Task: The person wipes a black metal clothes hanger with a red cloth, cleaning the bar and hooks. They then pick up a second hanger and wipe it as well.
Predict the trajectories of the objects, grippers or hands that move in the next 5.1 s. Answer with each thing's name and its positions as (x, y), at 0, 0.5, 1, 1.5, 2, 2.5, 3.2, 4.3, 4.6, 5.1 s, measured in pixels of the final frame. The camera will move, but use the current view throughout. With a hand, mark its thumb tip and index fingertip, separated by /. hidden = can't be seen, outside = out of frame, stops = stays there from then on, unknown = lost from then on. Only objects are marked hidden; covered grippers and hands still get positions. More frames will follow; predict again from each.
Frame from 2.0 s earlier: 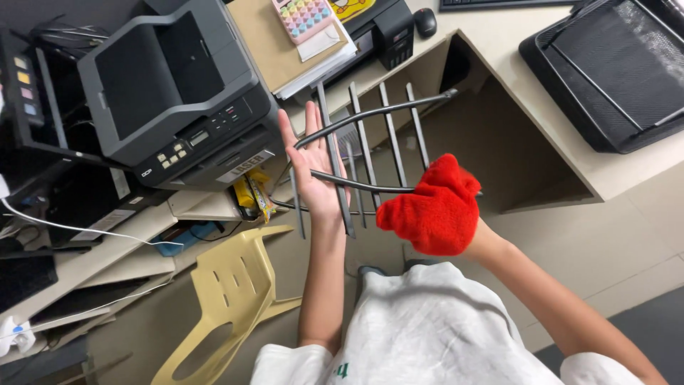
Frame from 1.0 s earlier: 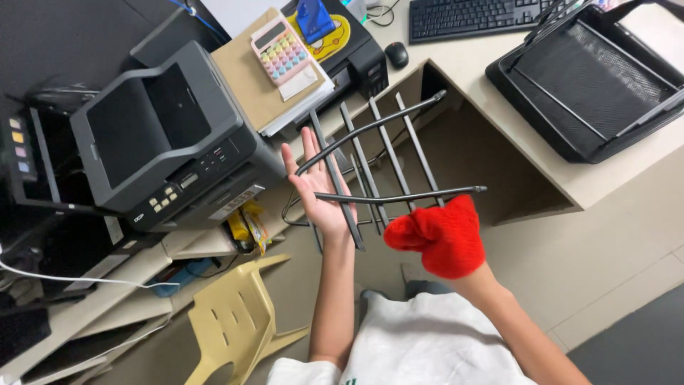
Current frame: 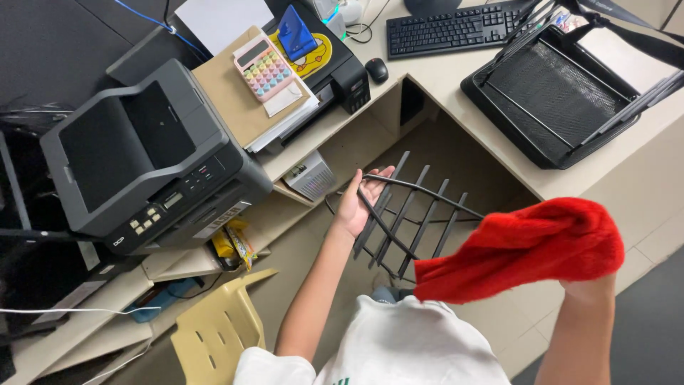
black metal wire rack: (404, 219) (388, 217) (404, 253) (403, 230) (406, 217) (383, 207) (401, 234) (416, 238) (413, 249) (408, 245)
red cloth: (529, 246) (574, 208) (389, 203) (441, 178) (423, 185) (540, 111) (412, 224) (586, 136) (454, 175) (418, 212)
left hand: (360, 170)/(376, 173) (361, 178)/(372, 179) (402, 264)/(406, 254) (398, 270)/(397, 283) (405, 210)/(401, 208) (370, 200)/(360, 208) (395, 225)/(392, 206) (375, 226)/(360, 231) (369, 211)/(363, 226) (366, 228)/(361, 233)
right hand: (524, 221)/(524, 203) (467, 200)/(464, 184) (384, 240)/(375, 222) (431, 172)/(429, 163) (425, 183)/(433, 184) (435, 168)/(428, 152) (394, 185)/(404, 198) (665, 115)/(629, 98) (437, 225)/(428, 199) (417, 239)/(409, 230)

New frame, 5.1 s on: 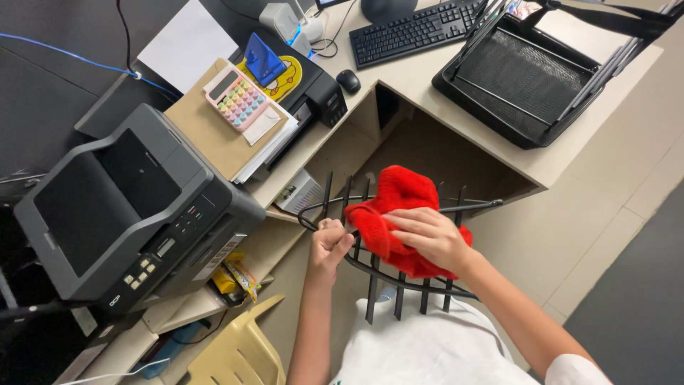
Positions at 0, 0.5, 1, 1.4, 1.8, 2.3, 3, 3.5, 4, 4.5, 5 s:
black metal wire rack: (395, 248) (395, 246) (399, 244) (399, 247) (393, 238) (403, 232) (375, 200) (385, 190) (397, 186) (377, 154) (402, 164)
red cloth: (401, 214) (423, 214) (452, 217) (469, 206) (471, 197) (403, 232) (446, 216) (485, 202) (399, 228) (442, 206) (382, 254)
left hand: (352, 238)/(349, 243) (356, 243)/(347, 250) (348, 249)/(334, 254) (345, 249)/(333, 255) (347, 238)/(336, 249) (360, 218)/(352, 235) (306, 191)/(301, 209) (333, 195)/(326, 204) (343, 199)/(338, 209) (325, 193)/(325, 201) (343, 199)/(346, 203)
right hand: (403, 241)/(394, 233) (412, 240)/(409, 218) (466, 228)/(472, 203) (467, 212)/(474, 201) (513, 162)/(497, 161) (366, 266)/(369, 245) (458, 250)/(454, 230) (492, 188)/(489, 182) (406, 277)/(383, 256) (470, 210)/(454, 187) (412, 273)/(393, 271)

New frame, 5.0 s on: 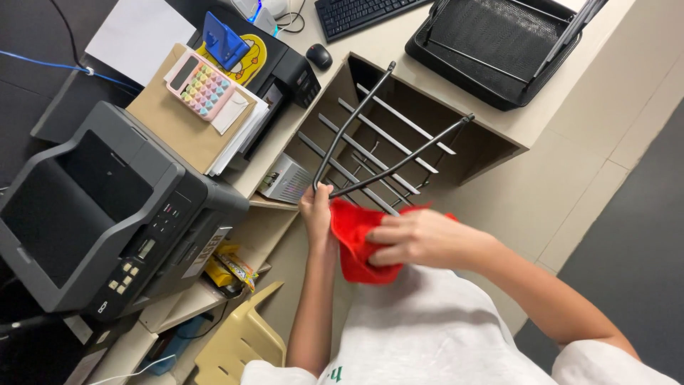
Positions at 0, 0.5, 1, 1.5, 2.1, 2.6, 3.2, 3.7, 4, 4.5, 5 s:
black metal wire rack: (379, 144) (364, 145) (355, 146) (353, 154) (362, 165) (352, 171) (385, 230) (382, 225) (379, 219) (389, 217) (347, 213)
red cloth: (363, 241) (404, 185) (414, 205) (485, 177) (475, 179) (433, 200) (387, 186) (424, 209) (449, 215) (411, 179) (436, 160)
left hand: (323, 187)/(327, 191) (311, 199)/(311, 203) (300, 198)/(300, 204) (297, 203)/(296, 209) (294, 214)/(290, 227) (280, 220)/(280, 225) (314, 204)/(316, 207) (324, 217)/(320, 224) (316, 213)/(309, 219) (327, 193)/(318, 206) (279, 213)/(274, 224)
right hand: (396, 256)/(376, 256) (457, 187)/(431, 171) (466, 211)/(449, 201) (501, 207)/(491, 202) (484, 192)/(472, 198) (466, 223)/(446, 200) (383, 278)/(359, 220) (396, 264)/(373, 250) (453, 272)/(434, 260) (370, 214)/(364, 192) (452, 187)/(431, 176)

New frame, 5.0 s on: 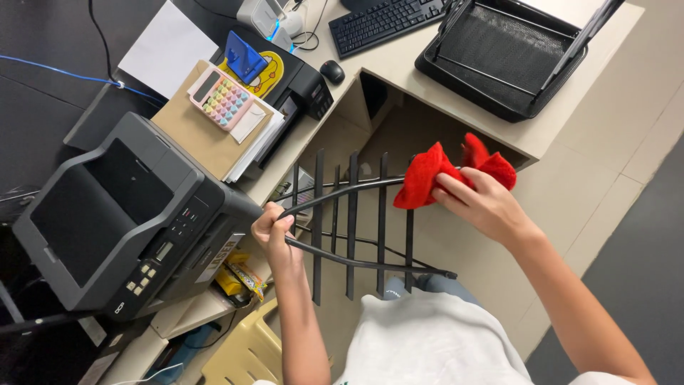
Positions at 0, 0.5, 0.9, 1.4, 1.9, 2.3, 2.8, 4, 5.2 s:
black metal wire rack: (355, 222) (372, 240) (373, 242) (375, 242) (374, 241) (376, 246) (371, 236) (362, 219) (374, 240)
red cloth: (444, 173) (432, 210) (433, 233) (451, 251) (438, 223) (394, 213) (427, 209) (452, 180) (423, 183)
left hand: (289, 220)/(284, 230) (302, 224)/(301, 230) (306, 228)/(302, 235) (307, 227)/(304, 235) (309, 227)/(308, 230) (309, 226)/(303, 233) (308, 228)/(298, 239) (294, 198)/(284, 210) (399, 201)/(381, 207)
right hand: (460, 200)/(439, 189) (438, 236)/(441, 223) (478, 210)/(487, 182) (481, 222)/(498, 201) (458, 173)/(484, 173) (332, 230)/(329, 190) (432, 218)/(404, 191) (458, 190)/(457, 176) (416, 187)/(426, 171)

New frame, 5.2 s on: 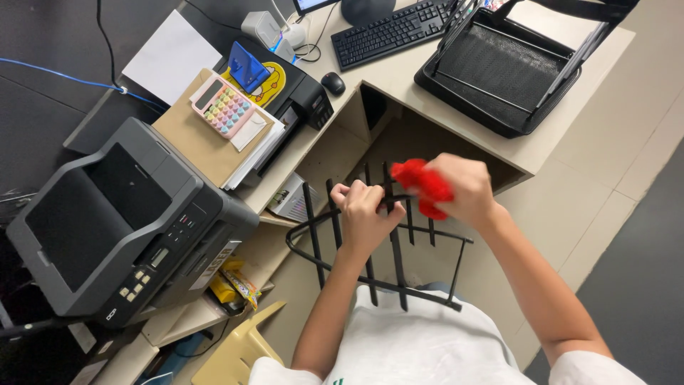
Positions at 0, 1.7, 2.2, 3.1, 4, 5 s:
black metal wire rack: (374, 241) (363, 193) (389, 171) (401, 208) (364, 194) (406, 174)
red cloth: (423, 185) (600, 176) (382, 233) (427, 208) (515, 177) (443, 191)
left hand: (399, 203)/(381, 208) (314, 175)/(305, 188) (316, 156)/(311, 171) (401, 205)/(387, 219) (359, 236)/(340, 245) (332, 221)/(339, 215)
right hand: (416, 188)/(427, 173) outside/(653, 106) (395, 206)/(398, 218) (447, 164)/(447, 185) (565, 98)/(543, 111) (406, 169)/(415, 165)

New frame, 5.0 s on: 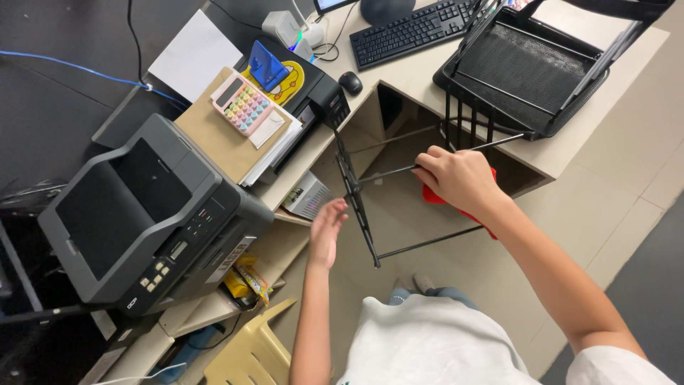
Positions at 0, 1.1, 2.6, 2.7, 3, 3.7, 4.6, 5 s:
black metal wire rack: (417, 176) (403, 166) (411, 173) (431, 174) (468, 186) (469, 194) (429, 151) (455, 183)
red cloth: (454, 195) (438, 274) (412, 219) (403, 221) (401, 191) (379, 193) (372, 258) (357, 159)
left hand: (340, 221)/(348, 215) (354, 207)/(334, 158) (357, 213)/(357, 204) (348, 212)/(352, 209) (346, 205)/(354, 194) (360, 214)/(364, 217) (313, 204)/(325, 184) (332, 217)/(340, 209)
right hand: (417, 171)/(427, 167) (418, 254)/(417, 247) (391, 194)/(382, 188) (390, 213)/(384, 192) (413, 152)/(409, 132) (371, 150)/(355, 123) (375, 246)/(357, 231) (336, 132)/(319, 105)

